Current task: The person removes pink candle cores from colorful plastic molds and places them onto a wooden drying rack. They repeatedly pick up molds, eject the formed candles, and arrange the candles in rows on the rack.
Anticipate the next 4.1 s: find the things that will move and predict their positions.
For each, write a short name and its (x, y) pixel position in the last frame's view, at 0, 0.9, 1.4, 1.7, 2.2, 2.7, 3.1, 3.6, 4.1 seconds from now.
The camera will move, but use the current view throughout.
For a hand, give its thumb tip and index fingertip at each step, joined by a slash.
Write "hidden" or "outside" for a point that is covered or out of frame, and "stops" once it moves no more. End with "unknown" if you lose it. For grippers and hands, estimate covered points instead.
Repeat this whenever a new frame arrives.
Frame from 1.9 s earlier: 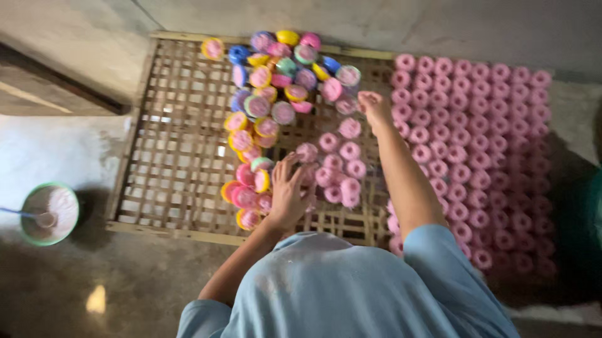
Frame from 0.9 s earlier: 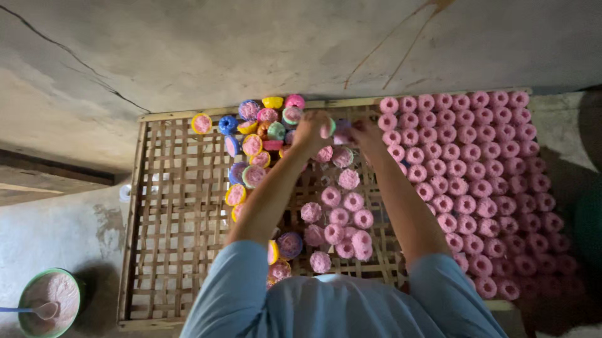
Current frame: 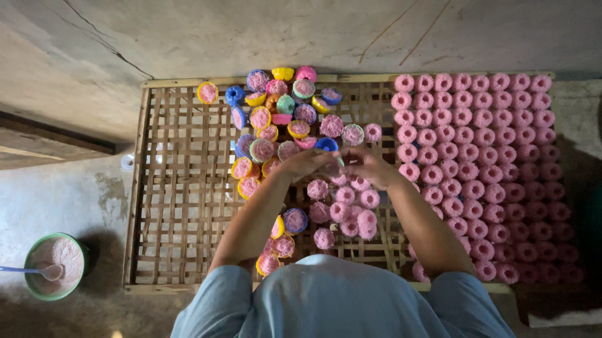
blue plastic mold: (326, 146) (326, 146) (340, 151) (336, 146) (336, 184) (321, 182) (309, 180) hidden hidden
mint green plastic mold: (339, 162) (331, 191) (331, 191) (331, 191) (326, 187) (320, 182) (315, 178) hidden hidden
pink plastic mold: (331, 126) (352, 122) (377, 101) (355, 135) (329, 186) (333, 191) (302, 180) hidden hidden
mint green plastic mold: (353, 135) (353, 135) (353, 135) (353, 135) (353, 135) (353, 135) (340, 123) (366, 176) hidden
left hand: (338, 153)/(341, 167) (355, 142)/(358, 108) (347, 159)/(338, 129) (345, 160)/(338, 129) (339, 198)/(331, 163) (333, 204)/(337, 176) (317, 189)/(306, 164) (358, 194)/(371, 142) (355, 154)/(356, 129)
right hand: (343, 171)/(336, 161) (363, 137)/(364, 130) (361, 109)/(386, 84) (358, 132)/(358, 120) (356, 126)/(358, 127) (342, 132)/(349, 130) (331, 135)/(343, 114) (378, 174)/(374, 160) outside

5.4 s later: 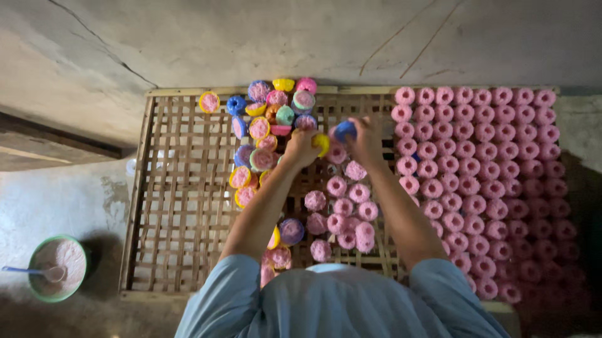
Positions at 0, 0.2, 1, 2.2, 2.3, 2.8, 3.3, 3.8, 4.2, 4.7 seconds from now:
blue plastic mold: (344, 131) (364, 136) hidden hidden hidden hidden hidden hidden hidden hidden
pink ring candle: (360, 131) (360, 131) (360, 131) (384, 95) stops
pink ring candle: (372, 144) (372, 144) (372, 144) (372, 144) (372, 144) (367, 147) (366, 93) stops
pink ring candle: hidden (337, 134) (337, 134) (337, 134) (337, 134) (337, 134) (337, 134) (338, 125) (348, 93) (352, 94)
pink ring candle: (337, 153) (337, 153) (337, 153) (337, 153) (337, 153) (337, 153) (337, 153) (337, 153) (342, 144) (348, 133)
left hand: (330, 142)/(327, 126) (327, 140)/(324, 121) (328, 203)/(332, 185) (306, 194)/(308, 175) (306, 194)/(308, 176) (310, 195)/(314, 177) (311, 193)/(314, 174) (331, 164)/(334, 146) (336, 160)/(340, 148) (350, 135)/(342, 123)
right hand: (348, 127)/(351, 109) (367, 131)/(360, 118) (584, 172)/(588, 162) (383, 89)/(387, 78) (385, 88)/(388, 81) (369, 149)/(372, 138) (368, 82)/(371, 75) (330, 121)/(337, 108) (342, 83)/(352, 74) (390, 148)/(395, 148)

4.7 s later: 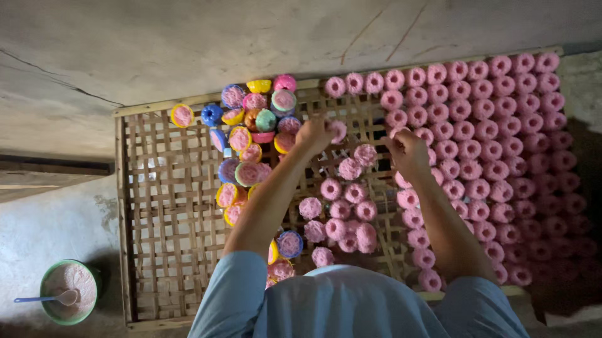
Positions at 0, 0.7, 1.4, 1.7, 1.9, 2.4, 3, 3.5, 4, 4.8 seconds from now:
pink ring candle: (336, 131) (342, 130) (353, 103) stops
pink ring candle: (365, 155) (365, 130) (372, 102) stops
pink ring candle: (350, 168) (350, 168) (350, 168) (350, 168) (350, 168) (350, 168) (350, 168) (349, 168) (330, 107) (335, 106)
pink ring candle: (330, 189) (330, 189) (330, 189) (330, 189) (330, 189) (330, 189) (330, 189) (330, 189) (330, 189) (346, 166)
left hand: (339, 133)/(328, 120) (337, 121)/(339, 110) (358, 94)/(344, 75) (347, 101)/(341, 91) (346, 108)/(345, 97) (349, 99)/(343, 93) (331, 115)/(328, 103) (326, 179)/(327, 168) (317, 176)/(317, 165) (311, 210)/(312, 193)
right hand: (383, 142)/(388, 140) (375, 126)/(376, 115) (371, 89)/(381, 74) (398, 87)/(399, 76) (397, 92)/(399, 78) (370, 94)/(375, 84) (354, 91)/(357, 91) (351, 173)/(350, 166) (332, 102)/(335, 92) (346, 160)/(349, 152)

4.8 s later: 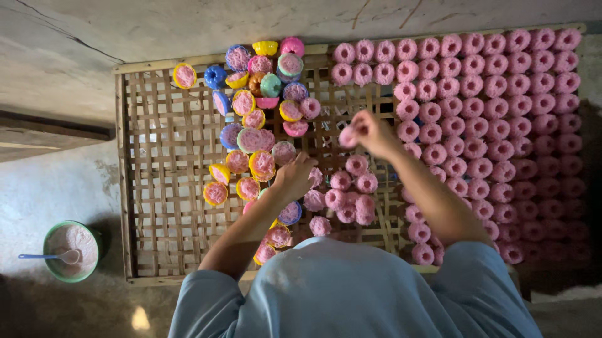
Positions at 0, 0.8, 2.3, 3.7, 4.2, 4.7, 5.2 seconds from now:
pink ring candle: (349, 137) hidden (384, 94) stops
pink ring candle: (313, 177) (358, 111) (364, 94) stops
pink ring candle: (310, 108) (310, 108) (311, 108) (386, 114) stops
pink ring candle: (367, 183) (367, 183) (367, 183) (364, 183) (384, 138) stops
pink ring candle: (340, 180) (340, 180) (340, 180) (340, 180) (340, 180) (345, 181) (388, 163)
left hand: (311, 180)/(313, 164) (349, 115)/(354, 105) (306, 85)/(310, 77) (330, 171)/(330, 161) (320, 180)/(324, 169) (347, 184)/(344, 162) (356, 175)/(350, 159)
right hand: (350, 131)/(353, 123) (365, 99)/(362, 88) (358, 140)/(357, 133) (366, 189)/(368, 172) (387, 131)/(391, 125) (366, 196)/(370, 178) (387, 159)/(394, 150)

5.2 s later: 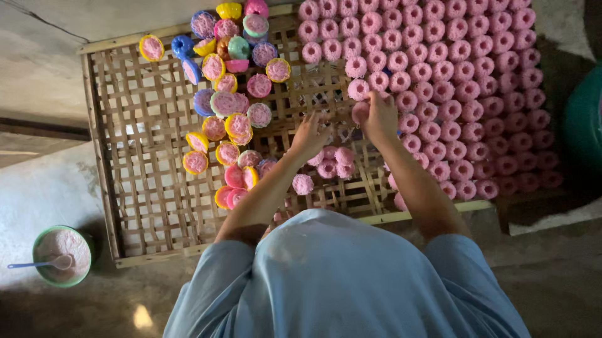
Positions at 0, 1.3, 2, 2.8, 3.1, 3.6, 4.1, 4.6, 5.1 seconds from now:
pink ring candle: hidden (357, 135) (382, 124) (363, 130) stops
pink ring candle: (315, 157) (316, 156) (359, 135) hidden hidden (368, 171) (366, 165) (367, 153) (370, 156)
pink ring candle: (345, 169) (345, 169) (345, 169) (345, 169) (345, 169) (345, 169) (345, 169) (349, 178) (363, 191)
pink ring candle: (327, 168) (327, 168) (327, 168) (327, 168) (327, 168) (327, 168) (327, 168) (336, 170) (346, 172)
pink ring candle: (301, 158) (301, 158) (301, 158) (301, 158) (307, 158) (316, 157) (315, 151) hidden hidden
left hand: (332, 129)/(325, 115) (322, 160)/(322, 144) (360, 131)/(356, 117) (319, 127)/(317, 119) (317, 164)/(313, 142) (317, 158)/(314, 144) (316, 151)/(311, 137) (351, 179)/(349, 166) (347, 170)/(350, 162)
right hand: (359, 108)/(365, 98) (374, 126)/(372, 108) (387, 96)/(390, 91) (367, 122)/(368, 116) (340, 146)/(334, 134) (367, 172)/(370, 147) (369, 154)/(367, 141) (370, 152)/(371, 144) (365, 190)/(372, 181)

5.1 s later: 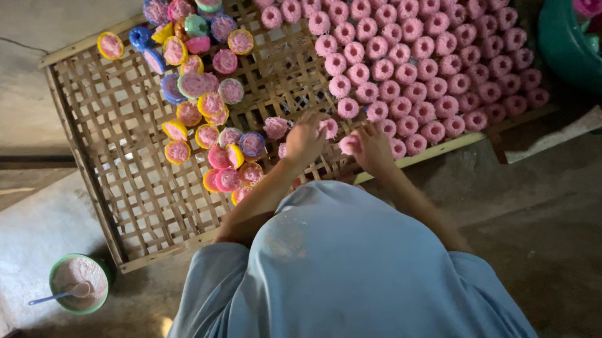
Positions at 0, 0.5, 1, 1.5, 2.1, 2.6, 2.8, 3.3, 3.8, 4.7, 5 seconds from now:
pink ring candle: (349, 145) (358, 128) (357, 127) (357, 127) (359, 121) (360, 121) (360, 121) (360, 121) (360, 121) (360, 121) hidden
pink ring candle: (327, 129) (328, 128) (326, 128) (326, 128) (330, 129) (367, 141) (366, 140) (366, 140) (366, 140) (366, 140) hidden
pink ring candle: hidden hidden hidden hidden hidden (311, 132) (314, 131) (321, 140) (374, 159) (374, 156) hidden
pink ring candle: (276, 128) (276, 128) (276, 128) (276, 128) (276, 128) (276, 128) (276, 128) (276, 128) (276, 128) (275, 127) (280, 86)
left hand: (328, 126)/(329, 117) (324, 129)/(324, 117) (315, 131)/(314, 122) (317, 130)/(316, 117) (329, 130)/(323, 114) (350, 141)/(354, 137) (323, 130)/(323, 116) (329, 144)/(321, 132) (360, 154)/(357, 146) (257, 137)/(252, 126) (256, 132)/(252, 121)
right hand: (351, 144)/(355, 134) (361, 122)/(364, 111) (352, 92)/(351, 87) (350, 101)/(352, 94) (368, 117)/(372, 106) (382, 151)/(384, 146) (375, 152)/(375, 146) (378, 160)/(377, 151) (375, 162)/(385, 149) (276, 131)/(275, 127) (273, 95)/(277, 76)

